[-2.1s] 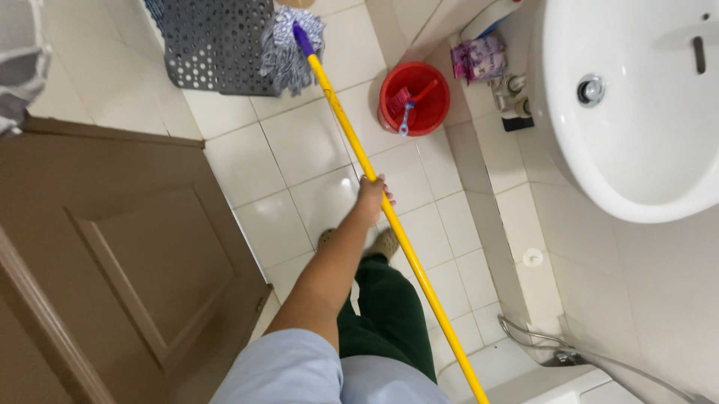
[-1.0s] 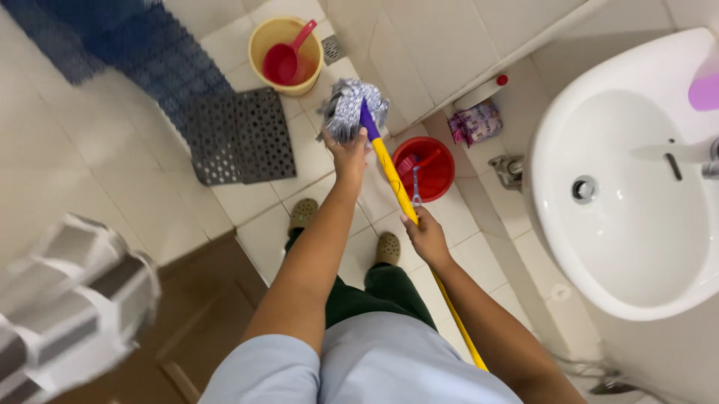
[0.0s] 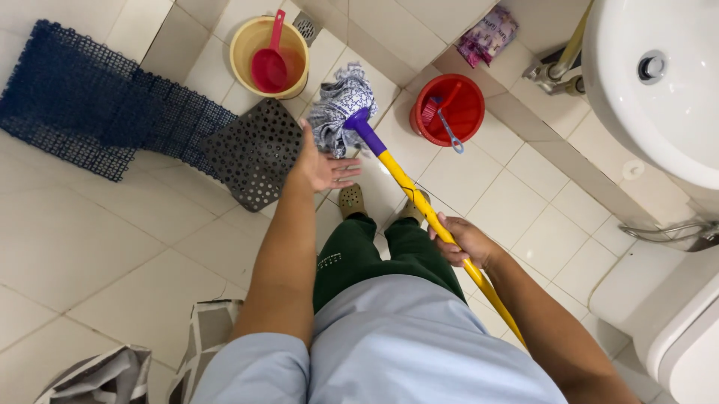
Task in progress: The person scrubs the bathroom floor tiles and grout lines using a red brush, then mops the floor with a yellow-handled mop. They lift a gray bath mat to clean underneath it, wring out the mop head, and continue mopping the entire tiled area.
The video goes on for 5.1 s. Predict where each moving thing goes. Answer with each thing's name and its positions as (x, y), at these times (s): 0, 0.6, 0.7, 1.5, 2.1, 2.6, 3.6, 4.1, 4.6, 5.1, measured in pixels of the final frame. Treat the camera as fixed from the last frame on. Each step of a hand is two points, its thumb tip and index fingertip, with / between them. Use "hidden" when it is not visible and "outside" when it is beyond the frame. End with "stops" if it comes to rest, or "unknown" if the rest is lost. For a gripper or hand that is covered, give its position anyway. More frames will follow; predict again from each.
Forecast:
yellow-handled mop: (409, 189) (417, 200) (421, 204) (407, 191) (406, 190) (394, 187) (403, 189) (403, 192) (402, 193) (393, 180)
left hand: (303, 118)/(339, 153) (319, 92)/(342, 91) (340, 95)/(352, 96) (352, 109)/(349, 109) (366, 117)/(362, 109) (372, 114)/(361, 105) (366, 172)/(349, 89) (371, 109)/(364, 99) (364, 110)/(358, 112) (345, 95)/(335, 91)
right hand: (441, 211)/(435, 238) (452, 225)/(449, 252) (451, 224)/(446, 250) (430, 204)/(421, 221) (413, 114)/(385, 133) (376, 99)/(377, 89) (377, 165)/(360, 118) (372, 135)/(395, 89) (369, 90)/(368, 115) (355, 72)/(356, 97)

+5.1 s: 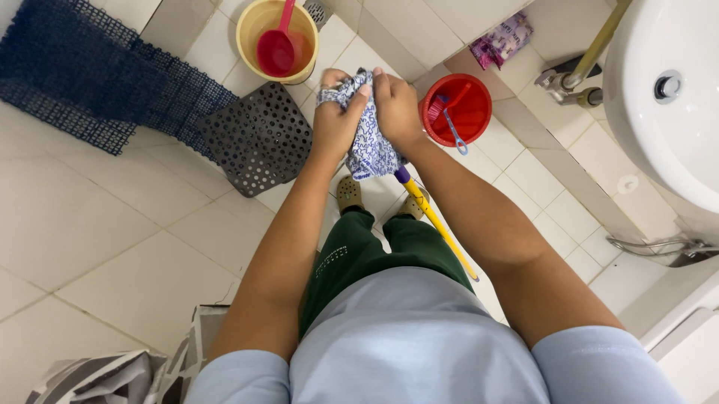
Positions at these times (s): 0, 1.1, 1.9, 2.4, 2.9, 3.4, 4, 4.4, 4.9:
yellow-handled mop: (407, 182) (395, 181) (395, 172) (390, 176) (390, 179) (396, 173) (389, 179) (387, 183) (385, 177)
left hand: (366, 92)/(355, 85) (337, 81)/(338, 86) (359, 73)/(335, 57) (334, 74)/(333, 69) (335, 78)/(349, 86) (354, 108)/(314, 72) (387, 133)/(342, 107) (383, 133)/(341, 105) (365, 125)/(338, 106)
right hand: (379, 69)/(376, 94) (356, 78)/(350, 82) (381, 72)/(380, 68) (347, 68)/(351, 81) (347, 73)/(354, 75) (362, 66)/(361, 55) (345, 72)/(351, 74) (345, 71)/(348, 75) (362, 69)/(366, 58)

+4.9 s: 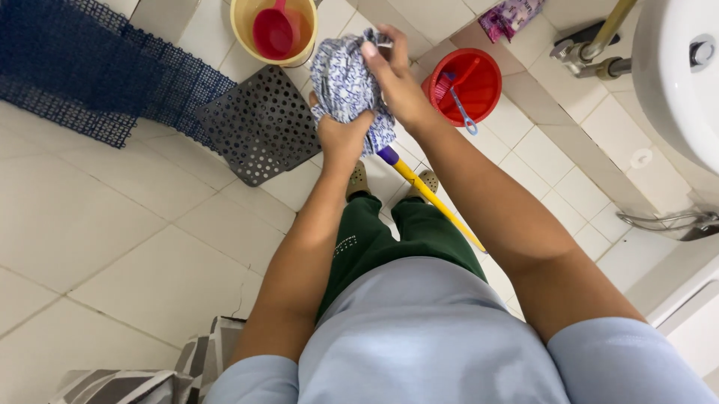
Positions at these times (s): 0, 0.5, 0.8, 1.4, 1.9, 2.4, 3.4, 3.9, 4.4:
yellow-handled mop: (398, 165) (359, 82) (361, 82) (404, 151) (402, 155) (379, 72) (388, 146) (395, 147) (399, 132)
left hand: (375, 110)/(345, 91) (379, 89)/(350, 76) (380, 88)/(348, 78) (377, 90)/(351, 75) (382, 101)/(371, 78) (391, 90)/(364, 68) (386, 50)/(369, 42) (346, 32)/(335, 32) (344, 64)/(302, 66)
right hand: (372, 50)/(375, 38) (395, 64)/(385, 97) (397, 69)/(385, 97) (400, 72)/(365, 88) (363, 138)/(349, 114) (359, 119)/(355, 97) (356, 132)/(352, 104) (391, 163)/(387, 158) (397, 139)/(404, 143)

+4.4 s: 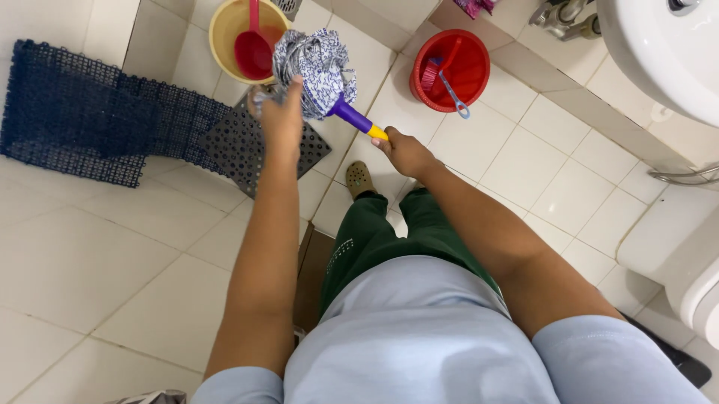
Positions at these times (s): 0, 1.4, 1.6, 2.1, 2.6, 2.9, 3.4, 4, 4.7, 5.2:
yellow-handled mop: (375, 132) (477, 208) (480, 208) (495, 206) (429, 157) (429, 163) (410, 201) (455, 167) (389, 163) (438, 168)
brown door: (311, 275) (311, 275) (311, 275) (311, 275) (311, 275) (311, 275) outside outside outside outside
left hand: (300, 79)/(267, 87) (375, 151)/(380, 142) (373, 159)/(377, 147) (374, 163)/(373, 147) (339, 245)/(334, 240) outside (296, 402)/(282, 397) outside outside outside
right hand: (373, 140)/(384, 142) (384, 170)/(389, 154) (389, 171)/(395, 150) (411, 187)/(428, 183) (441, 169)/(459, 171) (449, 174)/(466, 172) (432, 209)/(445, 199) (417, 205)/(412, 194) (411, 200)/(407, 193) (428, 208)/(424, 199)

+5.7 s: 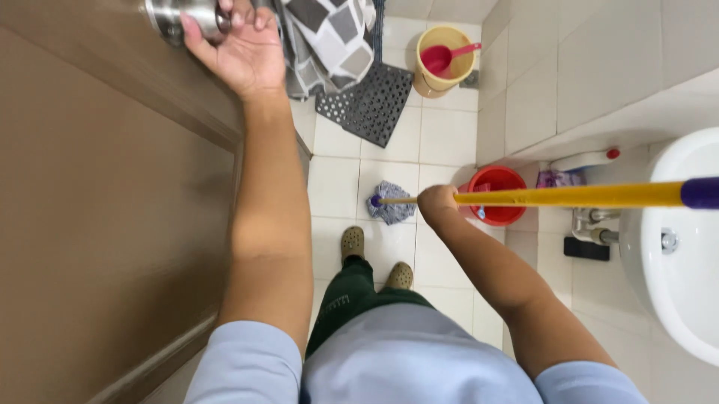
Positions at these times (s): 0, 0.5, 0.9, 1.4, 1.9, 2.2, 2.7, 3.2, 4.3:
yellow-handled mop: (494, 199) (501, 208) (504, 260) (467, 302) (448, 363) (435, 393) outside outside (423, 395)
brown door: (124, 202) (130, 176) (244, 211) stops
left hand: (185, 17)/(213, 3) (219, 35)/(246, 12) (339, 87)/(335, 75) (439, 276)/(433, 249) (419, 287)/(421, 268) (414, 327)/(420, 310) (425, 402)/(451, 379) outside (415, 381)/(425, 378)
right hand: (432, 205)/(434, 200) (442, 208)/(443, 204) (473, 247)/(472, 245) (483, 330)/(484, 320) outside outside outside outside outside

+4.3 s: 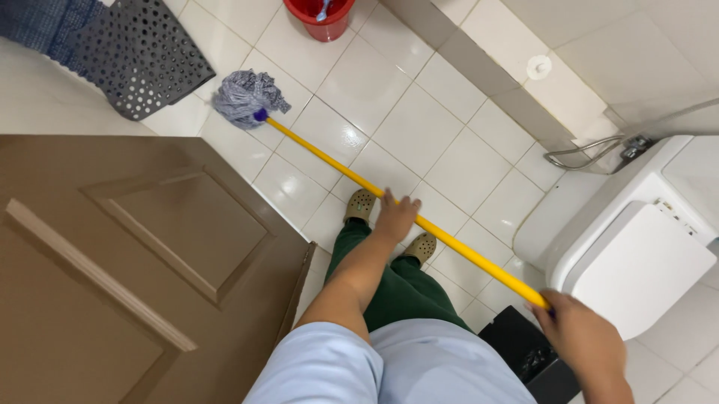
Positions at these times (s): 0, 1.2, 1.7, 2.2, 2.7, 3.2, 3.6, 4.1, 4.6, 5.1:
yellow-handled mop: (416, 218) (408, 188) (520, 241) (520, 225) (421, 193) (417, 194) (498, 213) (476, 158) (416, 138) (442, 127)
left hand: (410, 213)/(418, 201) (404, 188)/(407, 168) (554, 281)/(566, 261) (542, 257)/(550, 245) (423, 199)/(422, 184) (415, 193)/(408, 179) (518, 226)/(518, 212) (476, 162)/(480, 151) (416, 154)/(417, 126) (440, 140)/(425, 118)
right hand: (532, 308)/(544, 301) (515, 284)/(527, 280) unknown

